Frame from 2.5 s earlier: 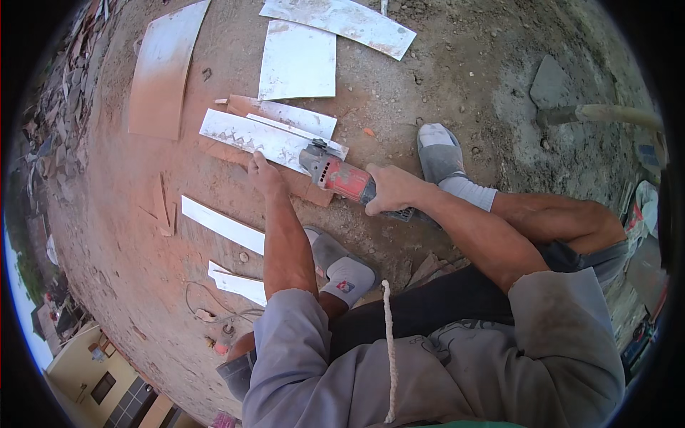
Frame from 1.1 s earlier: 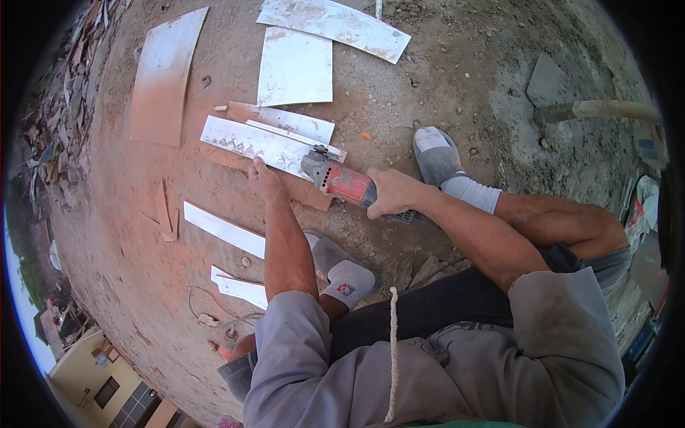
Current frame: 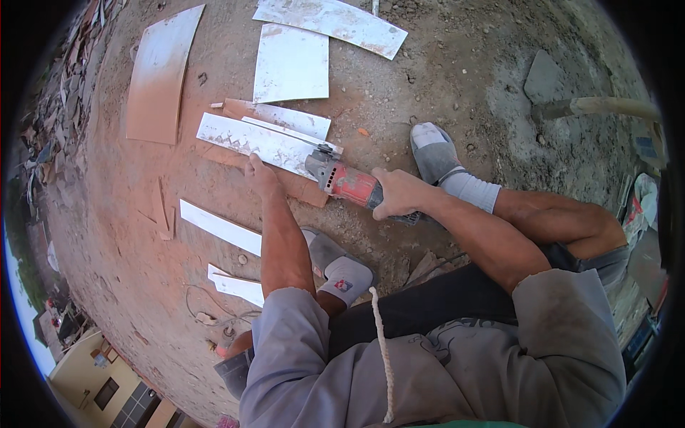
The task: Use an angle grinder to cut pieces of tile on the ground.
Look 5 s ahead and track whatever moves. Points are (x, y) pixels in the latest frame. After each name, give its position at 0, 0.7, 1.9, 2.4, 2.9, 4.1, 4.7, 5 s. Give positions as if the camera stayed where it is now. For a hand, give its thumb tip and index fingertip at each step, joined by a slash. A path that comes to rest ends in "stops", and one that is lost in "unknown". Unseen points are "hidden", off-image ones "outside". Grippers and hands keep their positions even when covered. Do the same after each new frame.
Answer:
red and grey angle grinder: (353, 184) (350, 184) (343, 184) (358, 186) (382, 99) (426, 1) hidden outside
white tile strip with zigzag marks: (264, 144) (262, 146) (259, 145) (262, 145) (264, 141) (252, 292) (235, 294) (235, 287)
left hand: (251, 154)/(261, 153) (248, 155)/(258, 154) (249, 155)/(259, 155) (250, 154)/(259, 154) (259, 143)/(268, 151) (243, 296)/(252, 293) (229, 288)/(230, 293) (181, 257)/(190, 261)
right hand: (380, 215)/(379, 179) (378, 214)/(379, 184) (369, 215)/(372, 184) (382, 218)/(380, 180) (399, 136)/(396, 111) (432, 36)/(436, 36) unknown

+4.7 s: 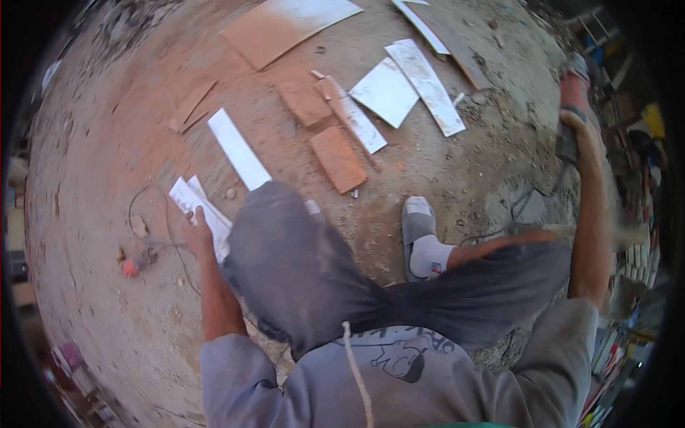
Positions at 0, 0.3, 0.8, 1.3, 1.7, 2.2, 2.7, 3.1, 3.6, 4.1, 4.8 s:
red and grey angle grinder: (574, 98) (538, 103) (514, 113) (518, 130) (520, 139) (530, 141) (527, 135) (514, 129) (516, 127) (514, 118) (508, 110)
white tile strip with zigzag marks: (201, 215) (215, 222) stops
wide dirt-smudged white tile strip: (426, 88) (426, 88) (426, 88) (426, 88) (430, 92) (452, 76) (349, 102) (335, 136) stops
long clean white tile strip: (242, 154) (242, 154) (242, 154) (242, 154) (242, 154) (242, 154) (242, 154) (242, 154) (242, 154) (242, 154) (259, 162)
left hand: (200, 206)/(193, 213) (215, 132)/(210, 145) (437, 122)/(430, 131) (434, 112)/(434, 92) (418, 104)/(445, 98) (439, 89)/(454, 66) (349, 71)/(319, 77) (330, 119)/(291, 129) (333, 124)/(289, 121) (294, 118)/(259, 124) (278, 169)/(254, 177)
right hand: (566, 115)/(565, 121) (527, 118)/(527, 121) (504, 123)/(504, 124) (510, 139)/(510, 142) (513, 146)/(512, 149) (522, 148)/(521, 151) (517, 143)/(514, 143) (508, 142)/(504, 142) (509, 142)/(506, 141) (506, 136)/(501, 136) (501, 129)/(496, 128)

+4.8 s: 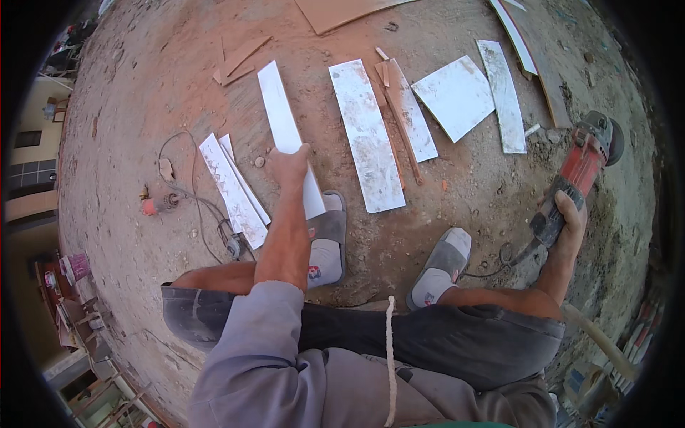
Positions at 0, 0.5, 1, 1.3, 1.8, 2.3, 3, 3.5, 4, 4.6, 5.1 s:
red and grey angle grinder: (578, 173) (576, 186) (587, 189) (610, 181) (577, 173) (549, 180) (527, 187) (541, 187) (526, 178) stops
long clean white tile strip: (290, 139) (354, 131) (363, 134) (358, 134) (358, 131) (360, 131) (365, 135) (368, 136) (357, 132) stops
left hand: (310, 150)/(284, 151) (369, 151)/(333, 143) (384, 151)/(346, 141) (385, 140)/(340, 124) (380, 138)/(348, 128) (380, 139)/(349, 132) (382, 135)/(346, 131) (361, 146)/(355, 135) (388, 185)/(361, 174) (387, 211)/(373, 199) (385, 210)/(373, 197)
right hand: (562, 194)/(558, 186) (560, 204)/(557, 194) (572, 208)/(568, 196) (597, 205)/(591, 200) (563, 198)/(556, 193) (530, 204)/(529, 198) (506, 211)/(509, 204) (517, 208)/(517, 201) (505, 202)/(506, 193) stops

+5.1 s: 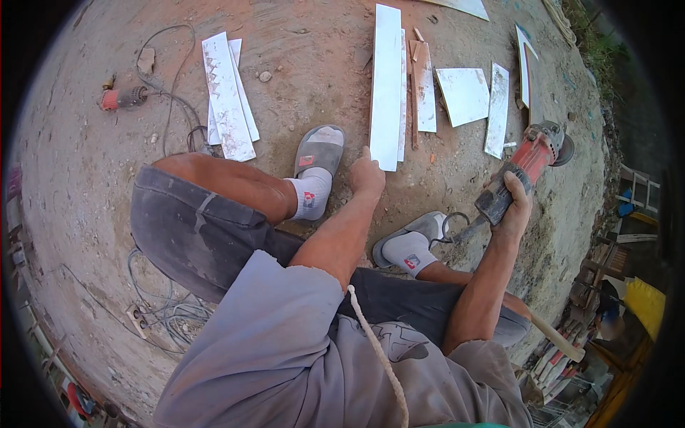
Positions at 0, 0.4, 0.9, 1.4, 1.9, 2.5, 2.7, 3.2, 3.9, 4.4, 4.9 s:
red and grey angle grinder: (529, 163) (526, 163) (520, 153) (531, 152) (511, 154) (482, 155) (477, 170) (444, 187) (428, 204) stops
left hand: (375, 163)/(363, 148) (373, 163)/(362, 149) (433, 137)/(419, 141) (503, 210)/(500, 188) (478, 213)/(475, 190) (457, 218)/(449, 203) (403, 157)/(404, 155) (366, 78)/(355, 81) (369, 78)/(359, 80) (370, 78)/(358, 79) (372, 79)/(364, 66)
right hand: (510, 174)/(506, 170) (508, 173)/(505, 169) (503, 167)/(497, 163) (520, 172)/(500, 153) (503, 159)/(497, 153) (470, 159)/(475, 160) (463, 175)/(463, 175) (434, 198)/(436, 190) (420, 221)/(422, 211) stops

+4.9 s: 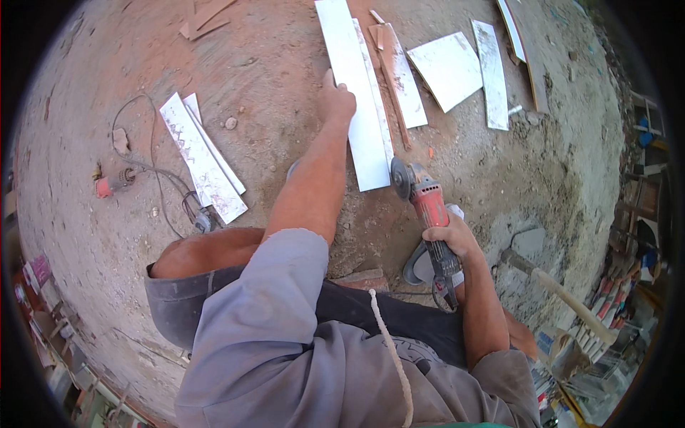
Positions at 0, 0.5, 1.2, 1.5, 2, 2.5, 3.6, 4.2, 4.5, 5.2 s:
red and grey angle grinder: (430, 211) (435, 211) (430, 208) (428, 193) (417, 131) (402, 67) (477, 102) (477, 112) (459, 93) (492, 108)
long clean white tile strip: (355, 92) (358, 94) (356, 96) (354, 91) (353, 88) (354, 86) (350, 88) (265, 107) (258, 106) (258, 106)
left hand: (341, 84)/(328, 71) (341, 82)/(330, 69) (339, 84)/(328, 70) (339, 83)/(328, 69) (341, 87)/(329, 73) (342, 90)/(331, 76) (368, 99)/(321, 81) (281, 105)/(241, 96) (379, 95)/(369, 101) (469, 160)/(474, 168)
right hand: (426, 237)/(426, 219) (428, 234)/(430, 221) (425, 232)/(427, 218) (423, 216)/(424, 202) (414, 151)/(414, 142) (395, 83)/(397, 82) (467, 112)/(465, 107) (470, 121)/(465, 121) (459, 106)/(458, 107) (491, 113)/(468, 106)

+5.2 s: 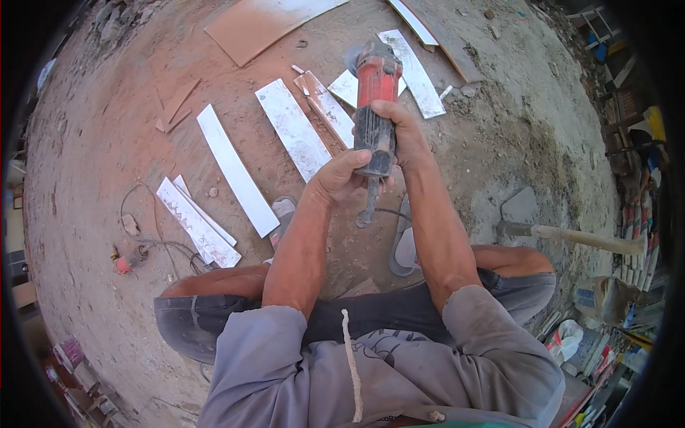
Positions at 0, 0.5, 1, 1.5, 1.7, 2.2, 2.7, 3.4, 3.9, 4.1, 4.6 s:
red and grey angle grinder: (376, 98) (379, 100) (399, 122) (380, 120) (367, 117) (283, 91) (277, 90) stops
left hand: (366, 148)/(390, 154) (390, 149)/(384, 143) (292, 135)/(280, 138) (305, 128)/(278, 126) (299, 132)/(278, 126) (304, 150)/(294, 138) (311, 155)/(294, 143) unknown
right hand: (375, 103)/(364, 108) (369, 112)/(363, 116) (388, 137)/(389, 137) (369, 137)/(374, 132) (358, 136)/(364, 126) (283, 113)/(298, 103) (275, 111)/(293, 103) (275, 109)/(290, 108) stops

